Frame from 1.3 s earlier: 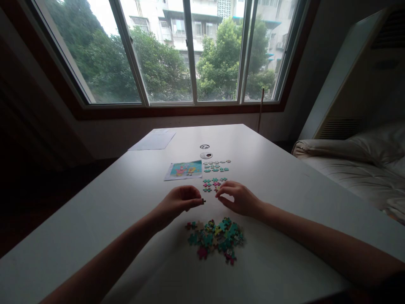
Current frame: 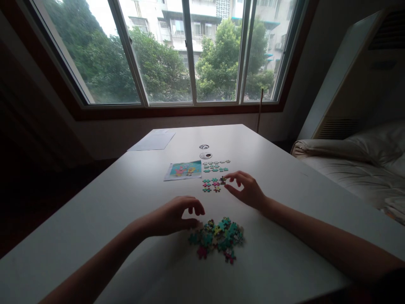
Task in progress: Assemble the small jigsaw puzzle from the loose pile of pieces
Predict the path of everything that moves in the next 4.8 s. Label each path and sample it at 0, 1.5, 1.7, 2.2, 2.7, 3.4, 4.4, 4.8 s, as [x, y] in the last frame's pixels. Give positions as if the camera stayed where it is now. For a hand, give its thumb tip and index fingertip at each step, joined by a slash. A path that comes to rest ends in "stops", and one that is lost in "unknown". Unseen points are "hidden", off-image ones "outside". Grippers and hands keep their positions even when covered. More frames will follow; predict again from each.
dark multicolored puzzle piece: [223, 179] [231, 160] stops
green puzzle piece: hidden [194, 222] [194, 222] [198, 212] [207, 199] [207, 200] [227, 178] [223, 175]
left hand: [198, 222]/[203, 216] [192, 229]/[201, 225] [193, 229]/[199, 225] [195, 215]/[193, 214] [202, 202]/[201, 204] [202, 205]/[203, 208] [191, 224]/[189, 222] [187, 225]/[185, 222]
right hand: [227, 186]/[226, 179] [233, 161]/[234, 160] [232, 161]/[233, 160] [235, 161]/[234, 159] [213, 206]/[214, 205] [215, 202]/[213, 201] [233, 180]/[231, 179] [229, 176]/[227, 176]

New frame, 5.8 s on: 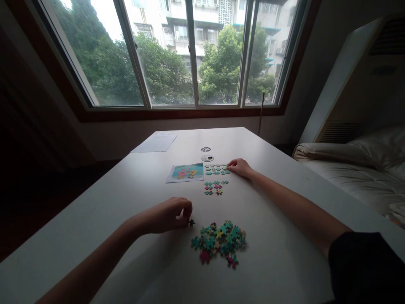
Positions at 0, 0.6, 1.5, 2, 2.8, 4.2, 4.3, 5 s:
dark teal puzzle piece: [191, 222] [208, 205] [227, 186] [229, 184] [229, 188] stops
green and orange puzzle piece: hidden hidden hidden [217, 228] [217, 228] [217, 227] [217, 227] [218, 206]
left hand: [185, 223]/[186, 222] [206, 207]/[205, 206] [206, 211]/[206, 207] [202, 225]/[202, 227] [201, 226]/[201, 229] [215, 233]/[222, 226] [216, 233]/[220, 227] [215, 205]/[213, 207]
right hand: [227, 168]/[228, 167] [220, 202]/[218, 200] [232, 188]/[230, 188] [235, 185]/[234, 185] [234, 188]/[233, 188] [235, 187]/[234, 188] [236, 186]/[234, 187] [223, 214]/[222, 210]

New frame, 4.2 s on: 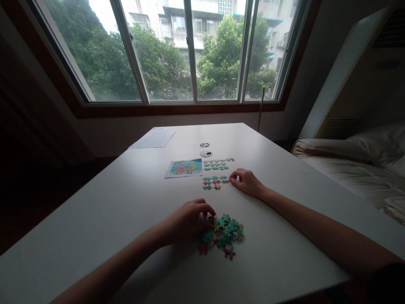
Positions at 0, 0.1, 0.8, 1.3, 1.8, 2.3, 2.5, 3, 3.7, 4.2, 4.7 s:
green and orange puzzle piece: [211, 219] [211, 218] [212, 198] [214, 197] [230, 169] [227, 176] [225, 183] [227, 187] stops
teal puzzle piece: hidden hidden hidden hidden [210, 219] [210, 218] [208, 216] [204, 211] [207, 208] [206, 210] [210, 200]
left hand: [209, 224]/[216, 218] [210, 224]/[214, 219] [209, 196]/[208, 199] [212, 201]/[210, 201] [210, 222]/[216, 220] [209, 221]/[216, 221] [208, 217]/[214, 217] [199, 206]/[204, 207] [203, 210]/[204, 210] [200, 210]/[204, 209] [207, 202]/[205, 201]
right hand: [231, 180]/[230, 181] [232, 179]/[230, 180] [217, 206]/[216, 202] [221, 200]/[218, 198] [237, 172]/[235, 172] [233, 178]/[231, 178] [232, 184]/[231, 185] [234, 185]/[231, 185] [231, 185]/[230, 185] [232, 185]/[230, 185] [219, 202]/[217, 199]

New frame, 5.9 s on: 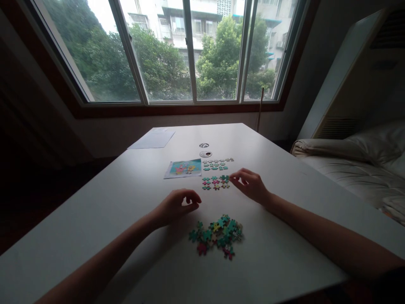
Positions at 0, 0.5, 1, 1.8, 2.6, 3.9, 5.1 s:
light green puzzle piece: hidden hidden [199, 224] [199, 221] [198, 215] [211, 211] [231, 170]
left hand: [197, 205]/[199, 204] [201, 221]/[202, 219] [202, 225]/[203, 221] [201, 221]/[203, 219] [194, 215]/[198, 214] [208, 207]/[206, 208] [217, 231]/[217, 223]
right hand: [232, 181]/[230, 180] [234, 175]/[233, 175] [235, 177]/[234, 177] [234, 179]/[231, 179] [233, 180]/[229, 181] [216, 216]/[215, 211] [234, 176]/[234, 169]

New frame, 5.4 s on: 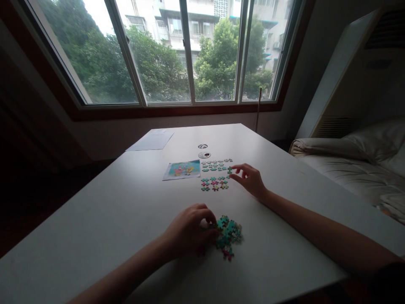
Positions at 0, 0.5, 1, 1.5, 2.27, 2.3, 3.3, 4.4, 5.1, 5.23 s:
light green puzzle piece: [230, 171] [228, 159] [225, 162] stops
yellow-green puzzle piece: [214, 226] [211, 214] [208, 201] [204, 196] [206, 200] [206, 200] [233, 186] stops
left hand: [214, 232]/[215, 227] [212, 214]/[209, 215] [206, 201]/[206, 201] [203, 196]/[201, 197] [205, 201]/[203, 201] [205, 201]/[203, 201] [199, 210]/[199, 214] [217, 225]/[218, 222] [210, 215]/[212, 214] [215, 216]/[216, 212]
right hand: [232, 177]/[232, 170] [230, 163]/[231, 160] [227, 163]/[227, 162] [219, 174]/[218, 175] [214, 203]/[212, 202] [214, 203]/[212, 202] [238, 186]/[238, 186] [236, 186]/[235, 184] [223, 208]/[220, 207] [223, 210]/[219, 209]

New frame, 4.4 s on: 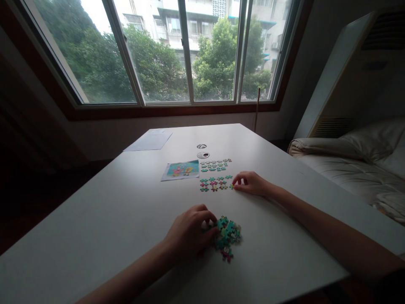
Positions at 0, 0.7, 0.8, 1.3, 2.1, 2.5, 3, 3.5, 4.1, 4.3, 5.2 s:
teal edge puzzle piece: [214, 225] [213, 221] [213, 220] [212, 217] [215, 209] [212, 200] [223, 181] [233, 170] [230, 162] stops
dark teal puzzle piece: hidden hidden hidden hidden hidden hidden [216, 221] [216, 217] [209, 209] stops
left hand: [216, 230]/[217, 226] [209, 219]/[211, 217] [214, 220]/[215, 216] [213, 214]/[215, 218] [214, 210]/[213, 215] [211, 203]/[211, 207] [215, 215]/[220, 211] [211, 220]/[222, 214] [206, 212]/[212, 207] [206, 212]/[211, 206] [204, 214]/[208, 210]
right hand: [236, 188]/[234, 186] [222, 212]/[220, 210] [223, 214]/[218, 212] [223, 212]/[219, 212] [216, 204]/[217, 205] [219, 202]/[219, 200] [230, 184]/[228, 182] [239, 174]/[237, 172] [233, 163]/[233, 163] stops

